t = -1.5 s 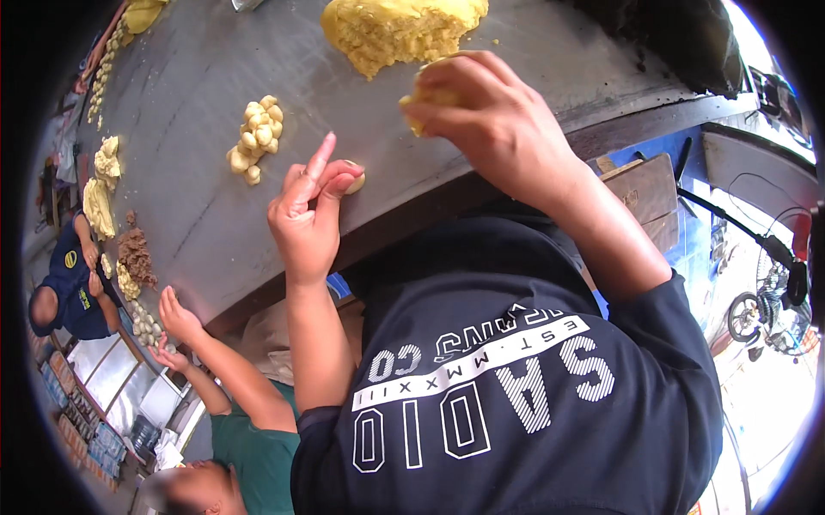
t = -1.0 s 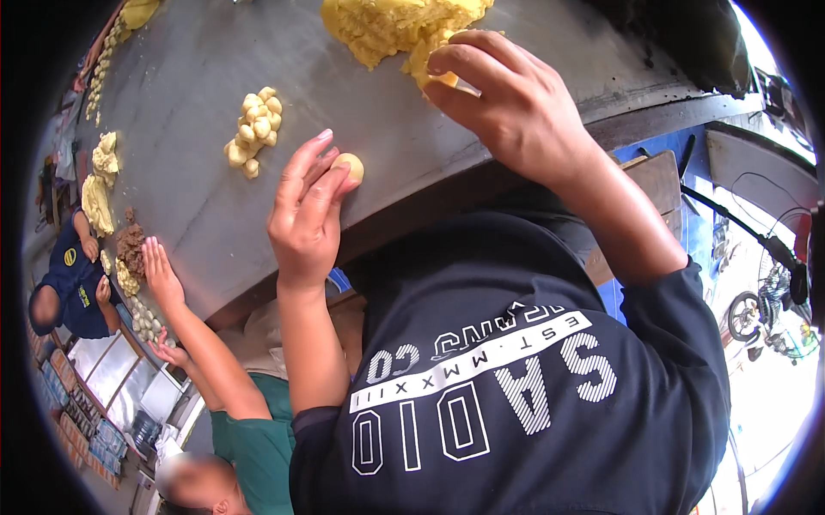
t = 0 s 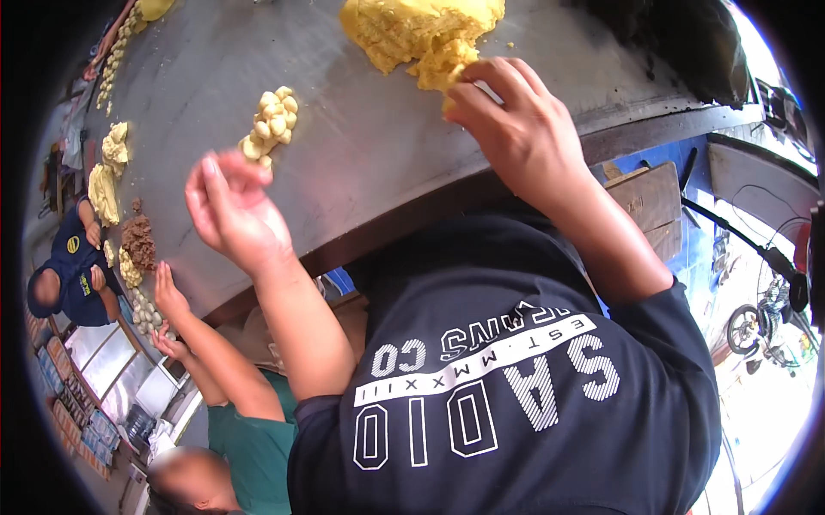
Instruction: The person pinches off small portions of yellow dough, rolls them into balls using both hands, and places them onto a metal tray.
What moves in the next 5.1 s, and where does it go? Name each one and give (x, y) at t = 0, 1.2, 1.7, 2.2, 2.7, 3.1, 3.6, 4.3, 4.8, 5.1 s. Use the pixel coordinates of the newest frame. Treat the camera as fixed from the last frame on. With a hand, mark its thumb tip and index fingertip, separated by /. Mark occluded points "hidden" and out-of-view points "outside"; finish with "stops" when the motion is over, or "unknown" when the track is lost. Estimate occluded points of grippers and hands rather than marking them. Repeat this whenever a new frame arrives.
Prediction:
pale dough piece: hidden hidden hidden (322, 180) (345, 170) (373, 193) (372, 184) (362, 185) (316, 200) (311, 187)
crumbly yellow dough lump: (445, 64) (445, 64) (445, 64) (445, 64) (445, 64) (445, 64) (437, 62) (432, 68) (464, 45) (456, 81)
small yellow filling portion: (451, 106) hidden hidden (441, 132) (359, 171) (375, 189) hidden hidden hidden hidden
left hand: (212, 172)/(207, 157) (348, 89)/(321, 115) (331, 76)/(334, 93) (307, 175)/(297, 159) (376, 162)/(361, 139) (436, 213)/(391, 170) (366, 162)/(377, 157) (412, 180)/(384, 182) (279, 171)/(323, 198) (335, 174)/(339, 189)
right hand: (457, 119)/(448, 99) (462, 134)/(455, 109) (446, 116)/(446, 99) (464, 141)/(443, 112) (386, 170)/(373, 162) (400, 193)/(371, 161) (437, 123)/(431, 91) (441, 96)/(431, 70) (510, 57)/(475, 41) (480, 93)/(465, 88)

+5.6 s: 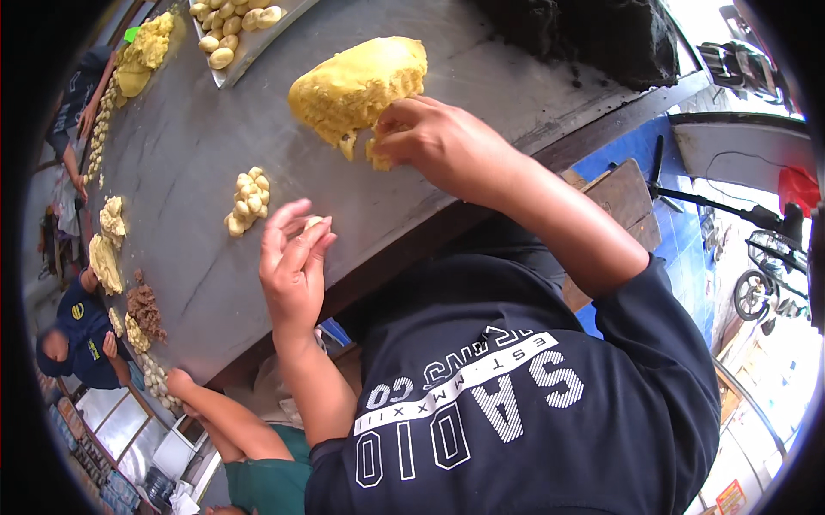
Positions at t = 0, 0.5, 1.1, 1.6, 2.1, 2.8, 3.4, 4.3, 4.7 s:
pale dough piece: (314, 224) (341, 235) (339, 241) (337, 243) (337, 243) (321, 242) hidden hidden hidden
pale dough piece: hidden hidden hidden hidden hidden hidden (224, 249) (322, 229) (320, 229)
crumbly yellow dough lump: (380, 151) (357, 164) (373, 172) (405, 184) (394, 158) (381, 132) stops
small yellow filling portion: hidden hidden hidden hidden hidden (395, 175) (399, 155) (410, 173) (403, 162)
left hand: (323, 235)/(324, 214) (341, 239)/(326, 195) (351, 254)/(312, 215) (332, 215)/(322, 211) (322, 218)/(312, 207) (340, 250)/(279, 204) (229, 247)/(221, 243) (333, 245)/(317, 221) (354, 131)/(334, 152)
right hand: (399, 154)/(380, 149) (385, 166)/(370, 167) (386, 189)/(363, 175) (436, 210)/(409, 202) (403, 186)/(390, 175) (412, 191)/(401, 182) (411, 177)/(392, 160) (405, 184)/(406, 173) (404, 173)/(394, 156)

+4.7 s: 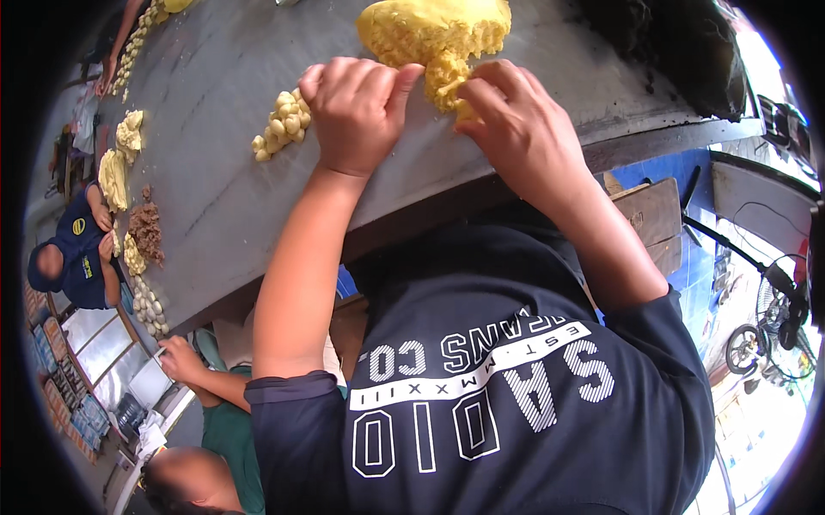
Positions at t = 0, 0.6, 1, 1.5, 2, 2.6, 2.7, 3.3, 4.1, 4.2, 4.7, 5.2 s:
pale dough piece: (357, 167) (354, 167) (348, 166) (368, 174) (382, 196) (369, 174) (375, 170) (388, 182) (334, 184) (308, 187) (353, 154) (368, 180)
crumbly yellow dough lump: (446, 80) (446, 80) (446, 80) (446, 80) (446, 80) (446, 80) (446, 80) (446, 80) (445, 89) (438, 92) (416, 88) (394, 84)
small yellow filling portion: (465, 113) (481, 121) (411, 138) (378, 172) (385, 192) (371, 173) (377, 170) (388, 179) hidden hidden hidden hidden
left hand: (420, 69)/(392, 87) (331, 139)/(322, 141) (326, 161)/(320, 143) (395, 164)/(380, 150) (435, 215)/(396, 178) (399, 175)/(389, 154) (361, 157)/(393, 158) (435, 186)/(402, 161) (387, 181)/(361, 186) (336, 171)/(348, 190) (366, 173)/(371, 131) (363, 173)/(360, 133)
right hand: (464, 125)/(457, 105) (476, 130)/(476, 104) (432, 162)/(419, 151) (400, 181)/(390, 166) (405, 198)/(382, 167) (462, 116)/(455, 113) (453, 127)/(447, 127) (422, 168)/(423, 161) (462, 115)/(444, 99) (458, 112)/(440, 92) (422, 134)/(415, 124) (410, 122)/(408, 117)

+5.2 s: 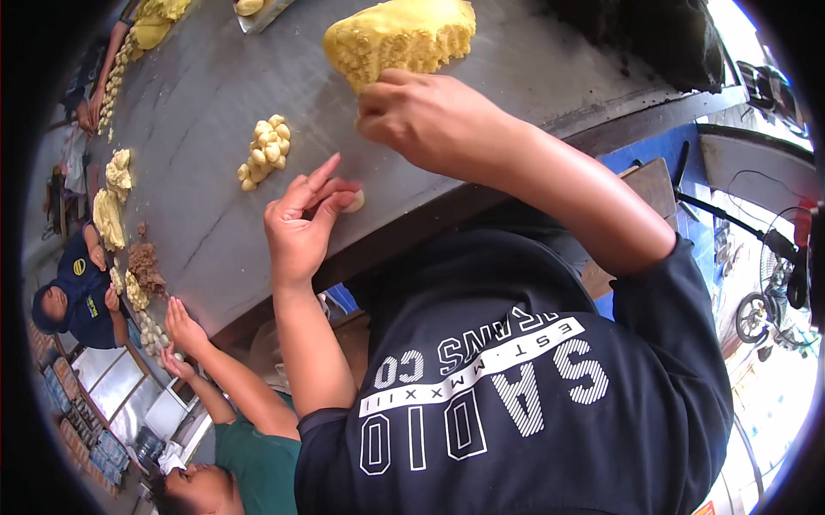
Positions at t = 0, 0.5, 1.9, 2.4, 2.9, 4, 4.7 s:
pale dough piece: (353, 200) (352, 202) (337, 208) hidden hidden hidden hidden
pale dough piece: hidden hidden hidden (255, 194) (259, 181) (331, 183) (325, 195)
crumbly yellow dough lump: (365, 103) (361, 124) (412, 88) stops
small yellow filling portion: hidden hidden (412, 134) (441, 115) (402, 144) (441, 124) (429, 123)
left hand: (348, 193)/(339, 154) (359, 207)/(339, 172) (319, 201)/(295, 180) (262, 196)/(244, 191) (258, 180)/(253, 173) (342, 194)/(326, 172) (336, 195)/(318, 178)
right hand: (386, 139)/(384, 133) (384, 145)/(374, 134) (443, 158)/(420, 150) (450, 144)/(439, 126) (408, 175)/(413, 163) (447, 129)/(440, 110) (442, 140)/(437, 123)

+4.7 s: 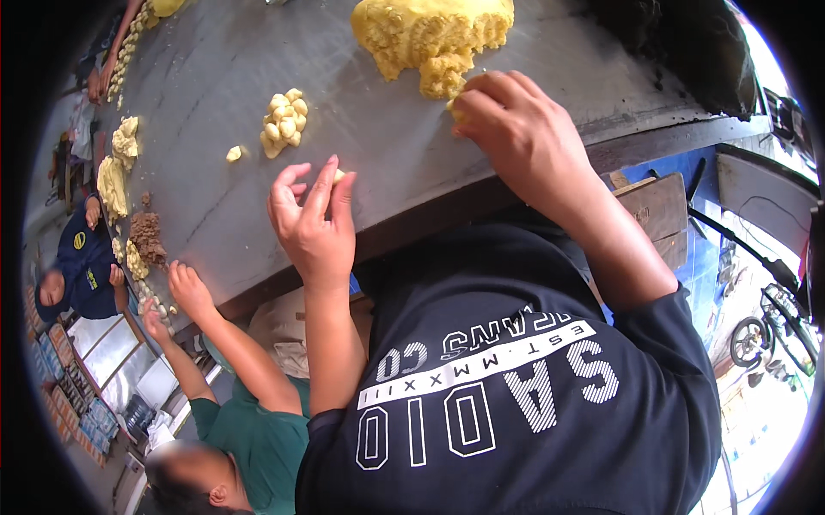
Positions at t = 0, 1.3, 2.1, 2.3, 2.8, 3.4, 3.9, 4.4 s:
pale dough piece: (339, 176) (333, 186) (333, 168) (363, 139) (365, 190) (363, 191) (336, 186) (369, 196)
small yellow filling portion: (456, 112) (473, 116) (406, 129) (371, 140) (370, 188) (366, 189) (369, 192) (371, 195)
left hand: (351, 177)/(334, 158) (317, 179)/(306, 172) (306, 176)/(300, 150) (342, 152)/(342, 115) (401, 172)/(378, 159) (419, 224)/(380, 184) (354, 171)/(361, 172) (421, 212)/(378, 187)
right hand: (468, 131)/(466, 112) (486, 136)/(470, 120) (424, 157)/(405, 146) (391, 161)/(378, 146) (402, 220)/(378, 202) (436, 121)/(417, 109) (462, 102)/(452, 96) (444, 130)/(442, 126)

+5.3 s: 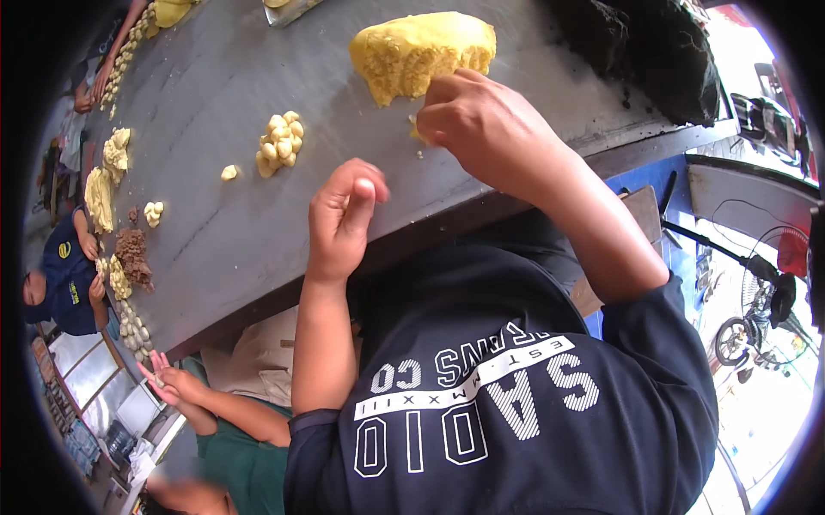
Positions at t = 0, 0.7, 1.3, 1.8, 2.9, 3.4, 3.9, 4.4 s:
pale dough piece: hidden (325, 231) (346, 194) (349, 206) (346, 216) stops
crumbly yellow dough lump: (420, 126) (419, 130) (418, 134) (364, 118) (446, 121) (438, 103) (444, 97) (444, 97)
left hand: (405, 204)/(373, 201) (376, 238)/(347, 236) (358, 201)/(350, 178) (352, 213)/(335, 167) (329, 217)/(314, 207) (349, 213)/(337, 179) (361, 216)/(334, 186) (347, 186)/(336, 178)
right hand: (439, 129)/(436, 126) (395, 130)/(395, 116) (446, 157)/(424, 150) (376, 126)/(380, 120) (461, 134)/(438, 124) (457, 134)/(436, 126) (461, 155)/(445, 148) (463, 150)/(445, 140)

